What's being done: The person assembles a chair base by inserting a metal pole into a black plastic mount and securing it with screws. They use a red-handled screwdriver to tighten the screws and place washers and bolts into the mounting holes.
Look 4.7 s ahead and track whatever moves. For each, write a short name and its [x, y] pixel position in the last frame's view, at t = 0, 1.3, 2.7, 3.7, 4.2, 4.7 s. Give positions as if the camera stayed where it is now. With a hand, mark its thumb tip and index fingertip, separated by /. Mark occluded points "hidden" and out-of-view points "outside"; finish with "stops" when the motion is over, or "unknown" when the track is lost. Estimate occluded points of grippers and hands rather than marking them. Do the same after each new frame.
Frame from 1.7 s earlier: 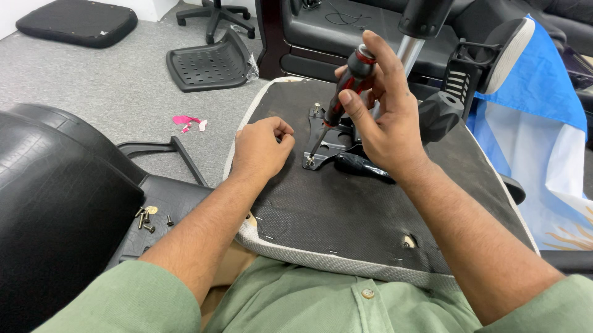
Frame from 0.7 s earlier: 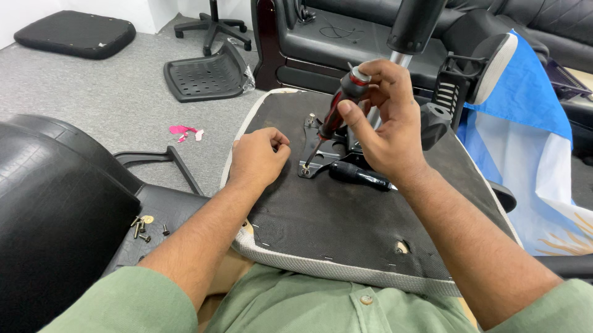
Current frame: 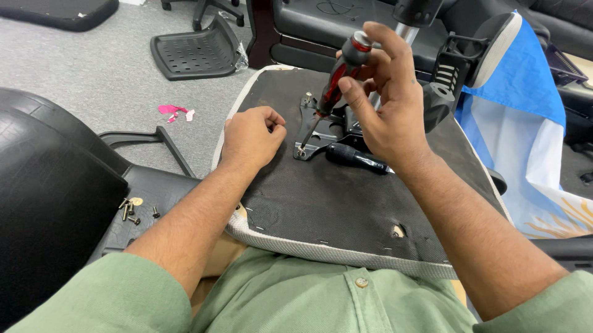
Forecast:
red and black screwdriver: [335, 87] [323, 81] [330, 91] [314, 80] [316, 80] [311, 78]
right hand: [342, 83]/[369, 32] [335, 71]/[346, 16] [352, 67]/[341, 43] [328, 64]/[327, 28] [324, 77]/[327, 20] [323, 83]/[326, 16]

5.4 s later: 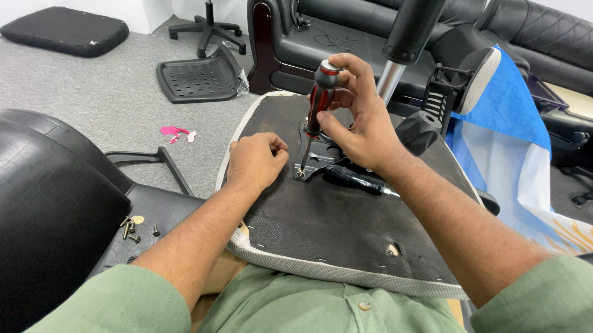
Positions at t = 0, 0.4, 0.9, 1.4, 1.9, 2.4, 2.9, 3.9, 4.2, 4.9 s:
red and black screwdriver: [318, 107] [322, 107] [327, 105] [331, 107] [332, 105] [333, 106] [330, 109] [334, 118] [332, 115] [337, 112]
left hand: [283, 154]/[283, 154] [286, 137]/[286, 132] [312, 130]/[299, 110] [315, 122]/[306, 110] [338, 127]/[319, 111] [330, 126]/[324, 114] [330, 132]/[322, 124] [295, 128]/[284, 116] [295, 124]/[284, 115] [294, 113]/[286, 107]
right hand: [323, 115]/[336, 60] [326, 114]/[341, 62] [321, 114]/[340, 61] [324, 114]/[346, 62] [327, 110]/[349, 60] [349, 89]/[349, 58] [339, 100]/[344, 62] [334, 111]/[359, 70] [328, 108]/[353, 69] [336, 115]/[363, 78]

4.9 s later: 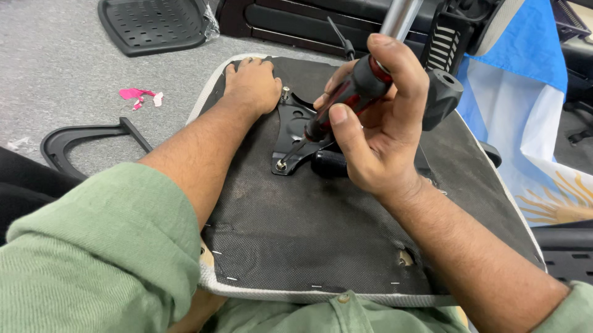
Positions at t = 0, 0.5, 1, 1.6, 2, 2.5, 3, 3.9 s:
red and black screwdriver: [337, 106] [342, 104] [358, 99] [360, 98] [365, 100] [367, 100] [361, 117] [314, 119]
left hand: [277, 80]/[266, 71] [284, 76]/[272, 68] [291, 64]/[273, 61] [295, 61]/[278, 56] [297, 61]/[279, 58] [292, 58]/[282, 45] [276, 77]/[275, 73] [301, 172]/[292, 165]
right hand: [336, 108]/[378, 54] [345, 108]/[392, 57] [356, 107]/[412, 50] [353, 114]/[417, 52] [357, 117]/[420, 59] [360, 111]/[421, 58] [360, 115]/[415, 71] [337, 106]/[331, 36]

